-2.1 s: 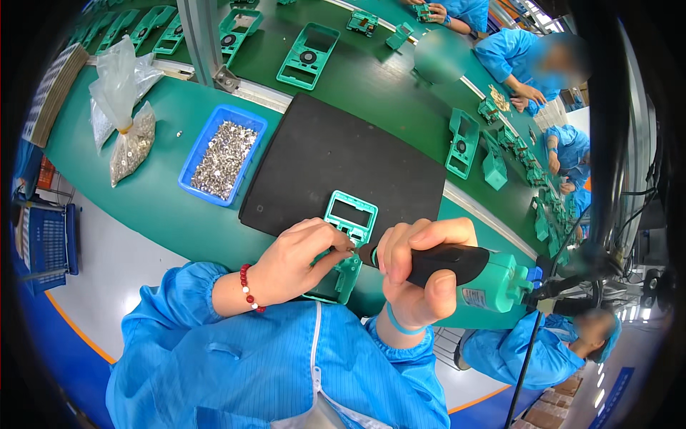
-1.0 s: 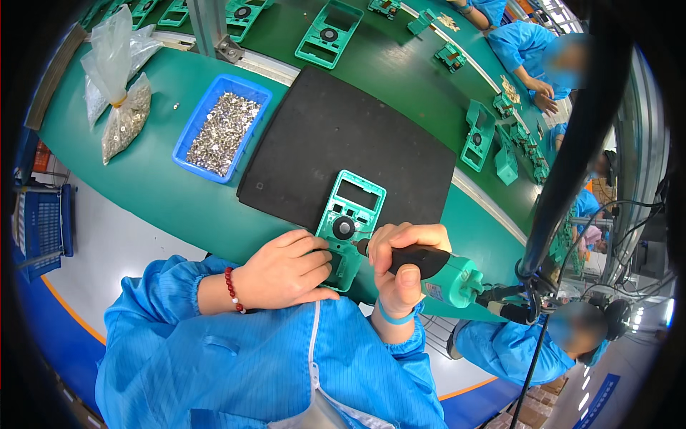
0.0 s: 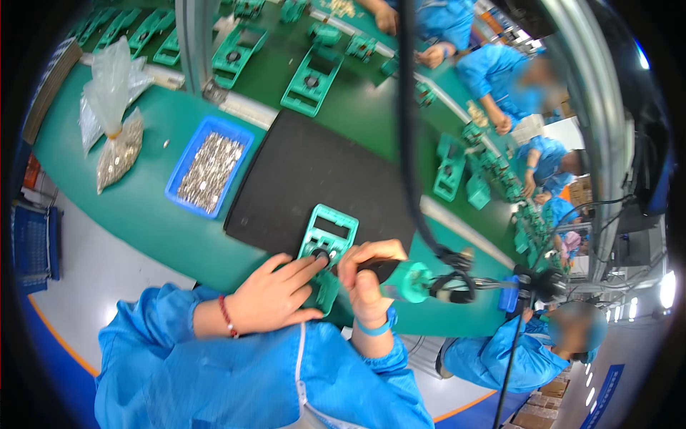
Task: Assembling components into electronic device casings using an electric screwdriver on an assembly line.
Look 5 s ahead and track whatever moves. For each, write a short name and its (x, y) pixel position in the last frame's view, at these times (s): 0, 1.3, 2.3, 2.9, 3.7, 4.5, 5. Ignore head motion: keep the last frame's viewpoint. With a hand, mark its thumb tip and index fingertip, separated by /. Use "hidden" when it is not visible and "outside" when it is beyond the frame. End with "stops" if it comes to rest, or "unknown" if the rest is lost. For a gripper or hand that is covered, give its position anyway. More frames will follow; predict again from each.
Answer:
green and black electric screwdriver: (394, 276) (432, 283) (415, 290) (410, 299) (388, 283) (366, 250) (364, 245)
left hand: (318, 316)/(302, 288) (214, 178)/(210, 172) (306, 274)/(307, 266) (315, 283)/(311, 271) (312, 279)/(309, 243) (298, 318)/(299, 309) (296, 317)/(299, 312)
right hand: (358, 277)/(362, 255) (415, 280)/(407, 253) (404, 303)/(383, 262) (388, 310)/(375, 268) (358, 289)/(358, 249) (322, 256)/(332, 229) (309, 249)/(327, 229)

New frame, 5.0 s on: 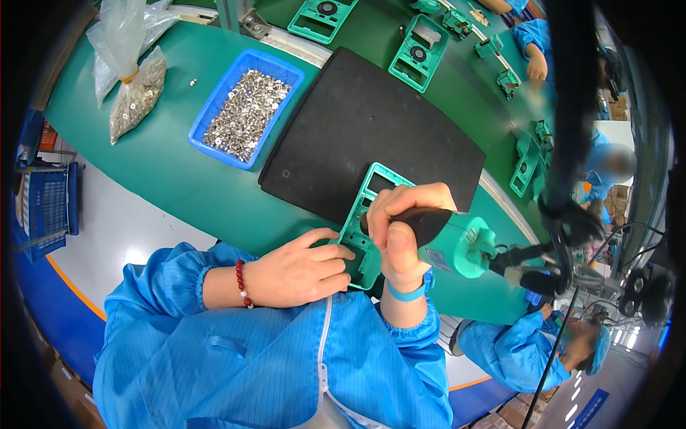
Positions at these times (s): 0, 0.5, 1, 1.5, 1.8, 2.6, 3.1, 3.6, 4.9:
green and black electric screwdriver: (442, 235) (409, 226) (514, 221) (437, 194) (436, 198) (454, 206) (445, 213) (499, 220) (480, 257)
green plastic casing with speaker: (364, 223) (360, 222) (454, 174) (495, 104) (502, 120) stops
green plastic casing with speaker: (325, 14) (325, 14) (325, 14) (325, 14) (325, 14) (351, 4) (391, 5) (369, 224) (377, 216)
left hand: (335, 289)/(340, 284) (333, 281)/(327, 261) (359, 238)/(373, 220) (451, 116)/(460, 104) (437, 138)/(456, 114) (368, 34)/(361, 25) (370, 3)/outside (325, 233)/(338, 232) (224, 129)/(223, 126)
right hand: (377, 231)/(396, 203) (346, 216)/(364, 194) (489, 198)/(508, 189) (416, 203)/(455, 187) (414, 209)/(458, 191) (416, 197)/(442, 190) (395, 202)/(425, 188) (455, 196)/(472, 188) (419, 250)/(485, 201)

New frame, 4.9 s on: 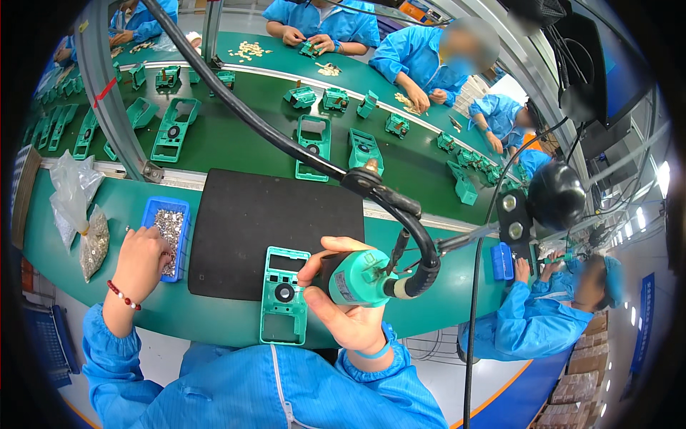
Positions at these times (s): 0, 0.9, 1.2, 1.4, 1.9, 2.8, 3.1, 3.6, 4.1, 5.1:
green and black electric screwdriver: (352, 278) (384, 275) (387, 278) (367, 287) (359, 301) (354, 298) (353, 299) (357, 300) (345, 271) (336, 267)
left hand: (166, 261)/(165, 259) (241, 285)/(247, 275) (295, 302)/(289, 294) (301, 308)/(291, 298) (302, 312)/(295, 302) (306, 316)/(293, 303) (304, 312)/(291, 301) (303, 313)/(294, 305) (161, 239)/(155, 230) (285, 317)/(283, 308)
right hand: (302, 295)/(326, 236) (355, 288)/(344, 256) (376, 292)/(351, 260) (368, 312)/(347, 262) (354, 328)/(330, 284) (343, 323)/(323, 283) (344, 321)/(323, 281) (337, 325)/(327, 283) (316, 278)/(316, 255) (302, 276)/(307, 255)

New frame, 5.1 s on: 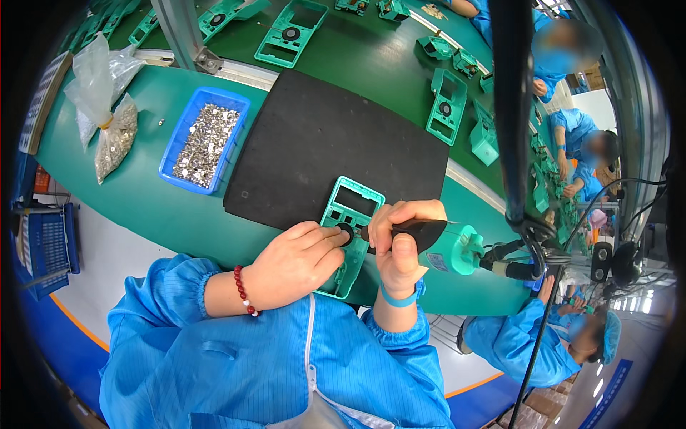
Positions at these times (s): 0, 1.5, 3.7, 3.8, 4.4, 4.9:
green and black electric screwdriver: (437, 241) (437, 300) (448, 291) (433, 282) (430, 270) (448, 286)
left hand: (334, 267)/(336, 258) (342, 263)/(343, 250) (343, 274)/(355, 241) (337, 271)/(342, 244) (334, 261)/(344, 240) (336, 264)/(348, 238)
right hand: (398, 242)/(400, 211) (408, 323)/(399, 260) (412, 299)/(413, 253) (399, 285)/(402, 245) (389, 269)/(397, 238) (425, 313)/(411, 250)

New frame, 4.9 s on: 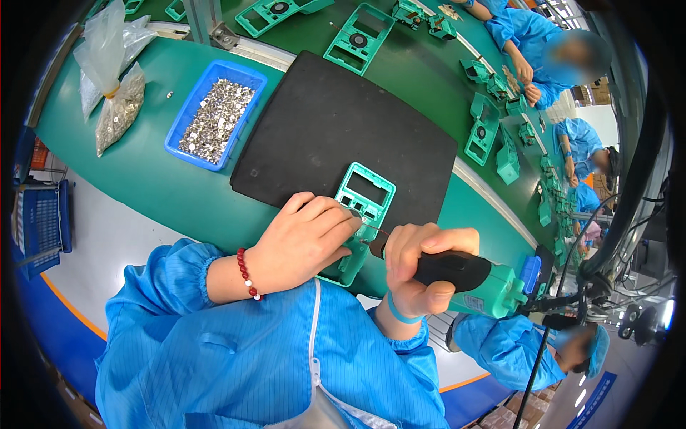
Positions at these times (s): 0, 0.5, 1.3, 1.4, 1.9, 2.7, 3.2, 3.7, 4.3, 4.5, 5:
green and black electric screwdriver: (466, 279) (467, 304) (440, 267) (436, 261) (439, 256) (481, 266) (481, 257) (493, 258) (471, 286) (468, 291) (470, 293)
left hand: (342, 252)/(358, 226) (352, 262)/(359, 249) (339, 255)/(347, 233) (338, 254)/(345, 233) (333, 250)/(351, 229) (206, 129)/(205, 127) (210, 121)/(208, 115) (263, 163)/(272, 152) (328, 235)/(339, 227) (336, 242)/(341, 226) (337, 240)/(339, 219)
right hand: (445, 304)/(430, 242) (447, 338)/(435, 266) (400, 268)/(407, 230) (397, 264)/(404, 227) (406, 261)/(414, 219) (468, 297)/(468, 218) (471, 286)/(465, 209) (464, 258)/(480, 212) (422, 287)/(429, 238) (429, 296)/(429, 244) (439, 305)/(432, 243)

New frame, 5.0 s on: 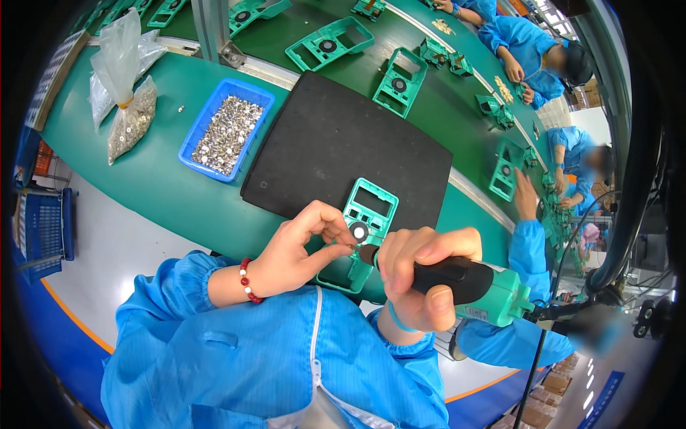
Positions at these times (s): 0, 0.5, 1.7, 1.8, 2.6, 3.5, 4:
green and black electric screwdriver: (466, 285) (466, 286) (431, 231) (430, 230) (410, 209) (503, 220) (451, 212)
green plastic casing with speaker: (359, 233) (359, 233) (360, 229) (359, 229) (352, 229) (364, 195) (466, 119)
left hand: (343, 251)/(344, 231) (349, 259)/(356, 231) (347, 300)/(346, 262) (347, 300)/(345, 263) (345, 298)/(334, 270) (320, 266)/(326, 254) (455, 152)/(450, 143)
right hand: (439, 296)/(431, 245) (440, 298)/(430, 246) (383, 220)/(393, 201) (381, 218)/(391, 200) (343, 203)/(360, 194) (484, 196)/(501, 189) (420, 190)/(448, 189)

